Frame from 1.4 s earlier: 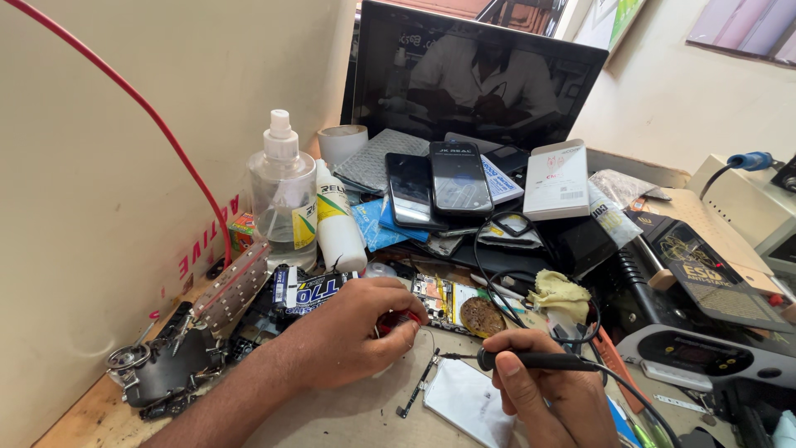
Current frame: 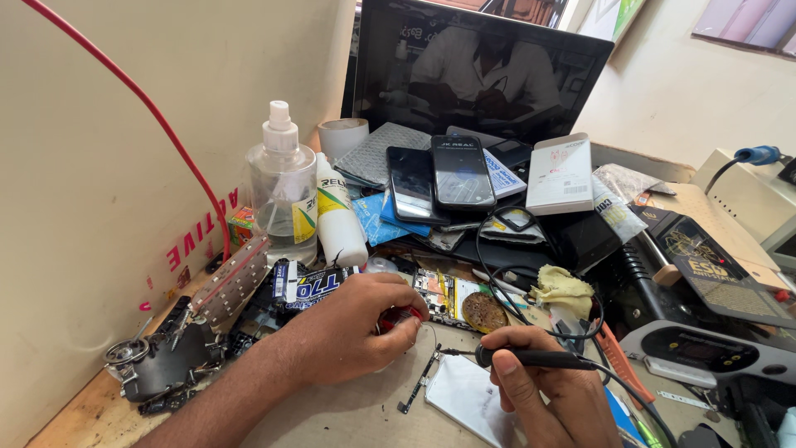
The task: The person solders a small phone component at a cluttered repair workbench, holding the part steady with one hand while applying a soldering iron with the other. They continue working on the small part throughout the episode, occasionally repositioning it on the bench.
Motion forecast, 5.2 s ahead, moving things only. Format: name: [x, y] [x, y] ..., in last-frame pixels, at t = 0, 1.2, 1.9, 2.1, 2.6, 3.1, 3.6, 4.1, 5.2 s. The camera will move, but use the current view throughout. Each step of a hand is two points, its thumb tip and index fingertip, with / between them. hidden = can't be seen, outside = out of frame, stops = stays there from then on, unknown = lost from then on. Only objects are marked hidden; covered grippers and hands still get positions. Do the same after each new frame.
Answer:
left hand: [414, 328]/[417, 322] [425, 342]/[420, 336] stops
right hand: [496, 349]/[495, 341] [515, 343]/[504, 337] [509, 349]/[494, 343] stops

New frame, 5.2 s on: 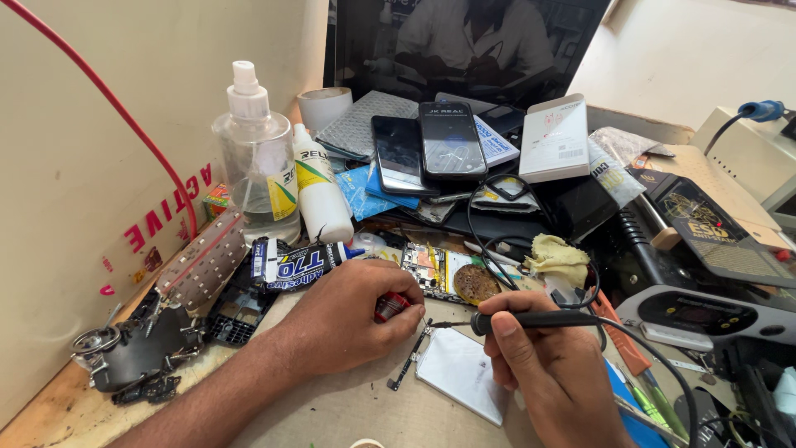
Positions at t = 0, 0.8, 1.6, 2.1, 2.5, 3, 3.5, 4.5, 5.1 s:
black soldering iron: [519, 320] [517, 320] [518, 321] [520, 326] [520, 332] [518, 331] [515, 329] [521, 332] [521, 338]
right hand: [500, 319]/[485, 314] [498, 321]/[483, 317] [498, 323]/[483, 317] [499, 326]/[485, 318] [500, 333]/[487, 323] [503, 332]/[489, 320] [499, 329]/[488, 319] [500, 336]/[488, 323] [502, 345]/[488, 328]

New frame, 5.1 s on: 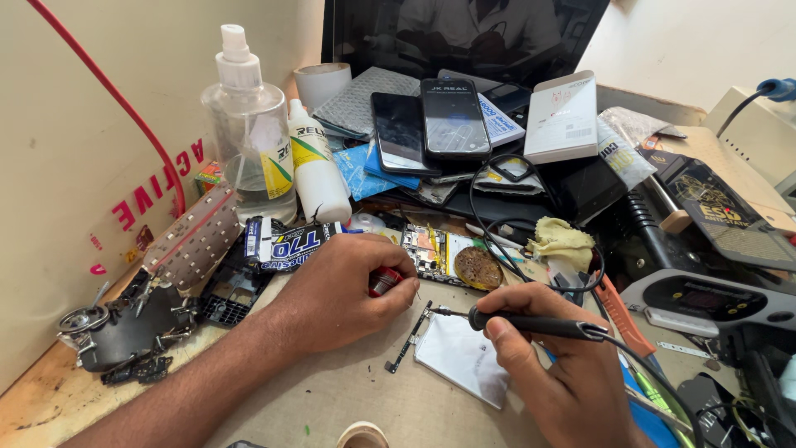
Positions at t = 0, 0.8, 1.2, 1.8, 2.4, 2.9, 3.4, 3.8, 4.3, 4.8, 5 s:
black soldering iron: [520, 322] [519, 323] [519, 324] [518, 320] [519, 324] [521, 317] [523, 308] [526, 300] [528, 295] [543, 288] [567, 274]
right hand: [500, 329]/[486, 311] [503, 328]/[486, 310] [502, 331]/[485, 313] [499, 325]/[487, 311] [502, 329]/[489, 310] [502, 318]/[491, 306] [509, 306]/[492, 301] [517, 295]/[498, 295] [521, 288]/[499, 293] [534, 280]/[515, 282] [555, 268]/[537, 270]

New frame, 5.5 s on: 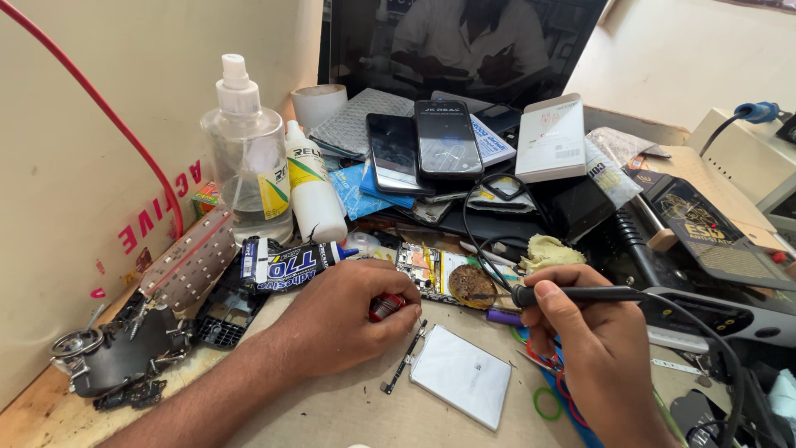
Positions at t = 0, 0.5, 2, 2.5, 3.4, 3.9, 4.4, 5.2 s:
black soldering iron: [560, 294] [534, 309] [523, 311] stops
right hand: [548, 288]/[532, 287] [528, 301]/[506, 306] [515, 305]/[494, 311] stops

